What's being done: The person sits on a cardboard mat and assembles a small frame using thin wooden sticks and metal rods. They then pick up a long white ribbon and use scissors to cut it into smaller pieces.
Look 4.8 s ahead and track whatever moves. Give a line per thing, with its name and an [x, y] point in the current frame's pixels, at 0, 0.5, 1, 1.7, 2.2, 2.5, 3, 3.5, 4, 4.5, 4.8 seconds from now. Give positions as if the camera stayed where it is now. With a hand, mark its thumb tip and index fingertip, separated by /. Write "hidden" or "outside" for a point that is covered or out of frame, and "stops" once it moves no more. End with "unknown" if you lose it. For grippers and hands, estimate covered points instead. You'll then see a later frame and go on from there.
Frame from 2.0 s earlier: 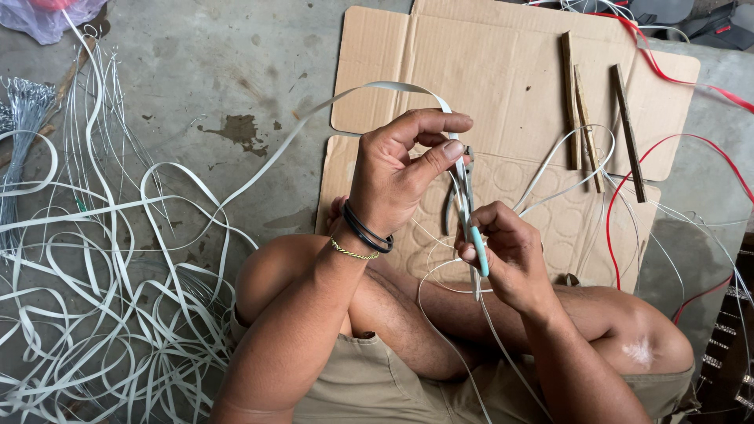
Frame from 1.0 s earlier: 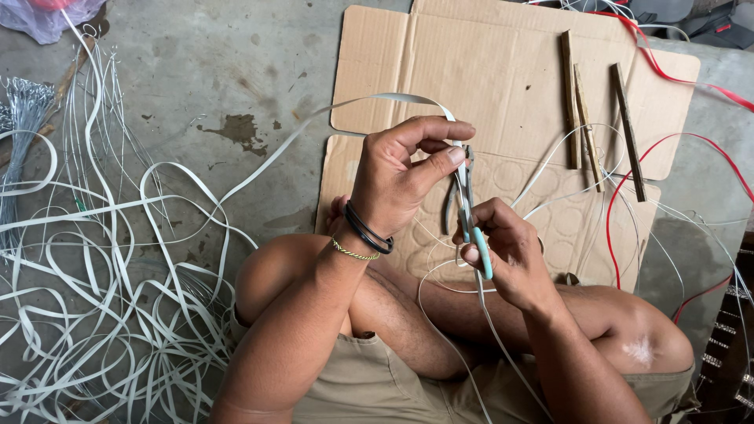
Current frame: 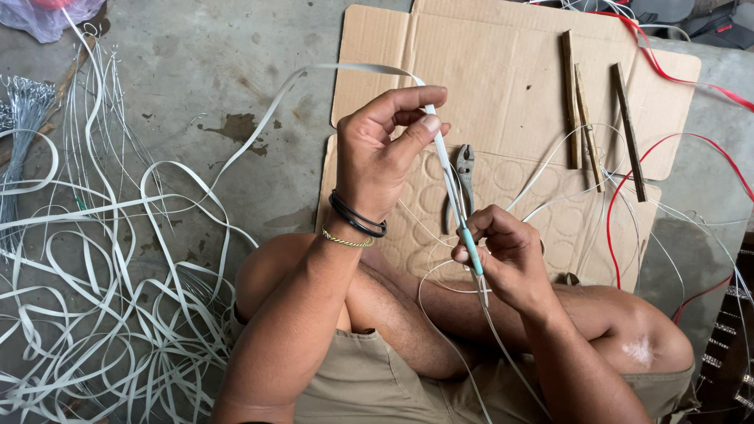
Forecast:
long white ribbon: [430, 111] [451, 120] [446, 118] [447, 120] [451, 129] [447, 127] [442, 118] [444, 114] [438, 107] [442, 128] [437, 135]
left hand: [438, 121]/[442, 90] [458, 145]/[459, 96] [452, 139]/[452, 90] [456, 145]/[455, 97] [455, 144]/[460, 116] [453, 140]/[458, 109] [447, 138]/[446, 98] [458, 147]/[461, 130] [450, 141]/[454, 119] [449, 140]/[453, 114] [440, 129]/[447, 114]

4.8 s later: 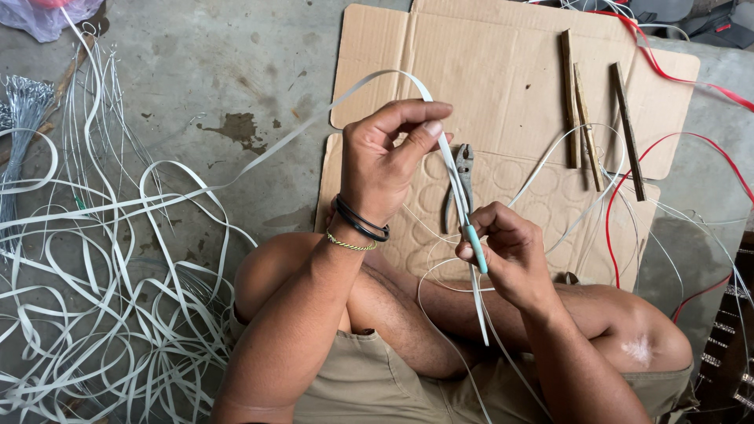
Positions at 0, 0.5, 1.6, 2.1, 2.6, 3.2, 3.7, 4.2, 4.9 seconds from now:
long white ribbon: [438, 132] [448, 112] [438, 118] [447, 112] [447, 129] [441, 113] [444, 112] [439, 135] [449, 125]
left hand: [442, 126]/[448, 111] [458, 145]/[467, 128] [443, 130]/[448, 103] [456, 146]/[465, 123] [453, 140]/[460, 116] [451, 140]/[459, 127] [453, 141]/[462, 124] [437, 122]/[444, 101] [454, 140]/[461, 108]

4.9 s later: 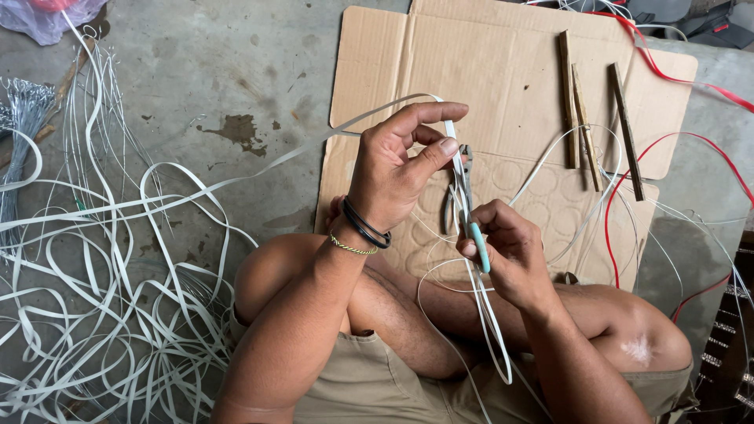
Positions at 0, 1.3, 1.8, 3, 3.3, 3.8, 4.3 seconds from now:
long white ribbon: [449, 127] [446, 125] [433, 117] [444, 126] [449, 129] [457, 134] [451, 130]
left hand: [454, 142]/[460, 110] [450, 144]/[455, 101] [438, 131]/[444, 97] [451, 139]/[456, 106] [454, 147]/[459, 110] [465, 154]/[474, 117] [457, 147]/[465, 110]

